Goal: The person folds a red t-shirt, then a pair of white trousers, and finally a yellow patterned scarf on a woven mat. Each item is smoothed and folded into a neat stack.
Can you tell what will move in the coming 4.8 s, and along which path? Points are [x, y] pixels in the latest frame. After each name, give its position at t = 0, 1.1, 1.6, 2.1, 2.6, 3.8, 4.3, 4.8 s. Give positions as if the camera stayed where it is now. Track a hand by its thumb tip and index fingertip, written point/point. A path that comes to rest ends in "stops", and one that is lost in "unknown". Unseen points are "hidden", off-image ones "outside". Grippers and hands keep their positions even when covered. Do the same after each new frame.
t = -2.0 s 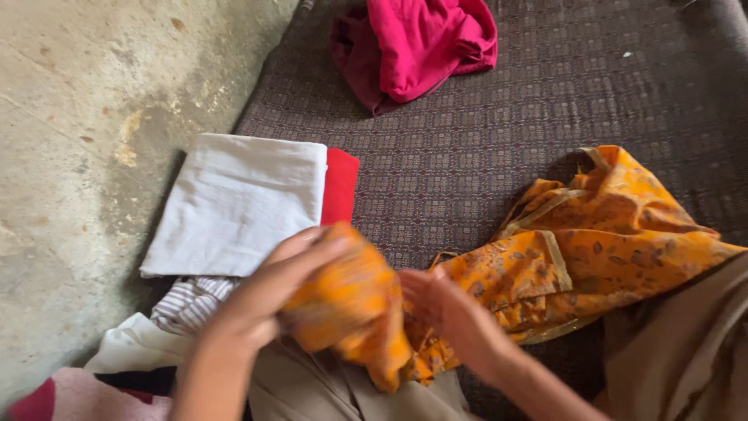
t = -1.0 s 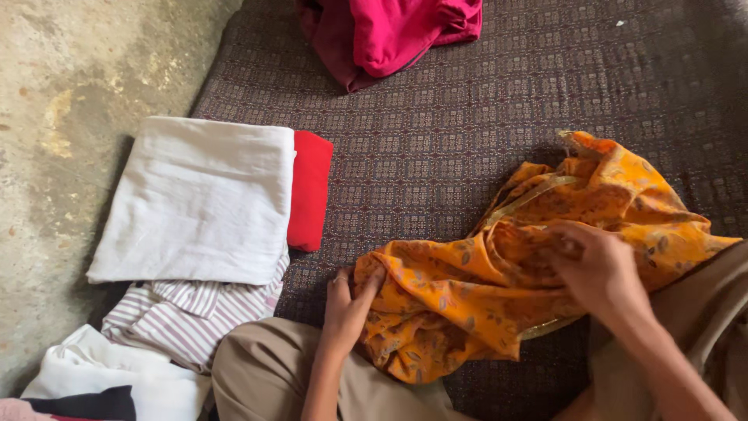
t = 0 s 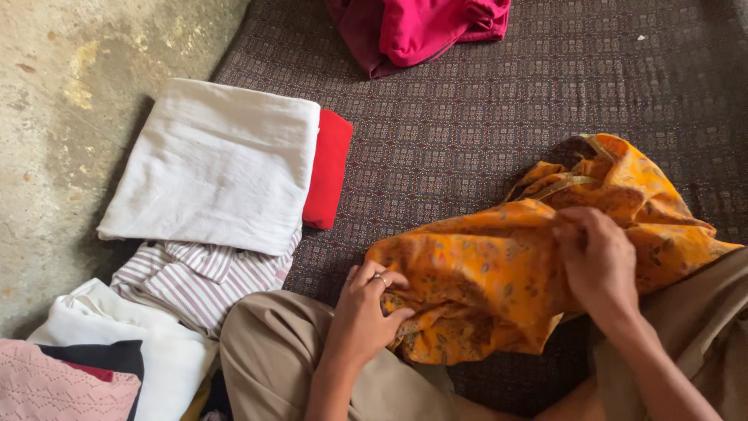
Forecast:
orange-yellow patterned cloth: [538, 257] [554, 262] [549, 260] [546, 252] [549, 259] [551, 265] [538, 248] [507, 237]
left hand: [415, 310]/[404, 284] [403, 368]/[415, 352] [402, 371]/[411, 359] [388, 267]/[379, 272] [409, 312]/[402, 317] [408, 291]/[409, 284] [368, 249]/[378, 245] [377, 233]/[367, 231]
right hand: [559, 227]/[565, 211] [497, 247]/[496, 216] [393, 248]/[395, 242] [411, 221]/[422, 215] [412, 226]/[424, 217] [429, 362]/[415, 346] [464, 281]/[458, 260] [477, 234]/[488, 195]

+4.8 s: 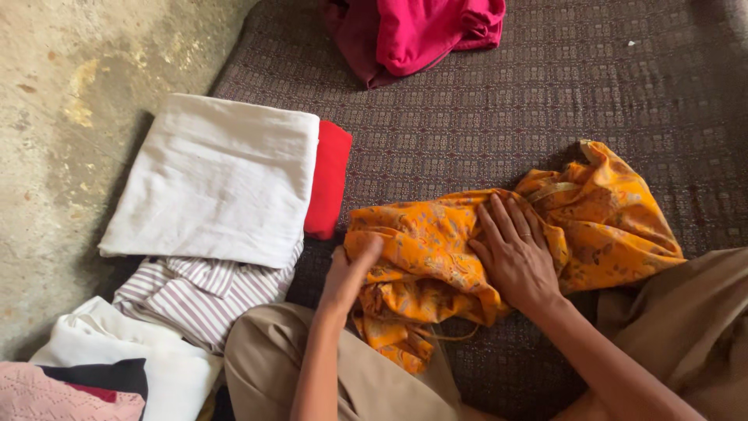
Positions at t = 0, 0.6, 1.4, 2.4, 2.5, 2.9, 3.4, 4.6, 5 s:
orange-yellow patterned cloth: [503, 246] [506, 248] [491, 229] [486, 224] [491, 235] [451, 234] [493, 237] [512, 237] [506, 235]
left hand: [371, 243]/[362, 241] [375, 248]/[359, 225] [344, 223]/[382, 215] [308, 199]/[331, 173] [300, 196]/[324, 171] [279, 196]/[307, 173] [286, 231]/[317, 218] [343, 257]/[367, 215] [353, 233]/[355, 206]
right hand: [472, 243]/[482, 203] [440, 261]/[447, 245] [448, 173]/[446, 173] [648, 169]/[628, 172] [648, 188]/[632, 188] [634, 190]/[622, 193] [704, 181]/[718, 182] [513, 263]/[493, 224] [523, 224]/[519, 202]

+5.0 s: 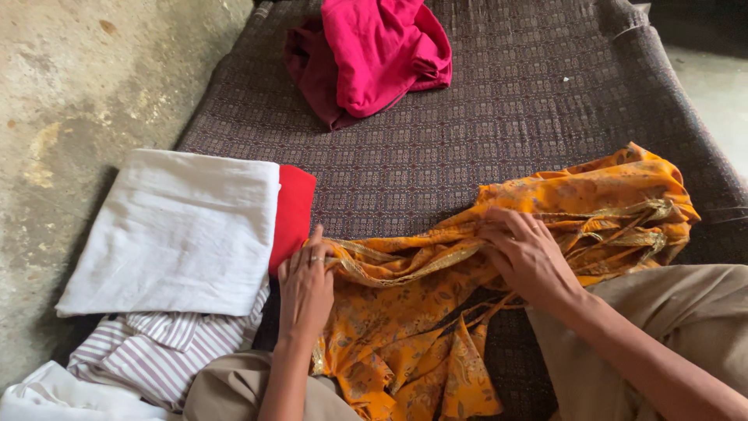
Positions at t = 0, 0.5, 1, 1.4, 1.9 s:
orange-yellow patterned cloth: [473, 263] [480, 249] [481, 266] [478, 268] [474, 270]
left hand: [329, 272]/[328, 246] [341, 262]/[339, 244] [329, 323]/[337, 299] [319, 313]/[324, 299] [317, 315]/[312, 291]
right hand: [487, 251]/[481, 231] [495, 222]/[494, 201] [501, 247]/[494, 210] [517, 250]/[499, 213] [518, 256]/[505, 209]

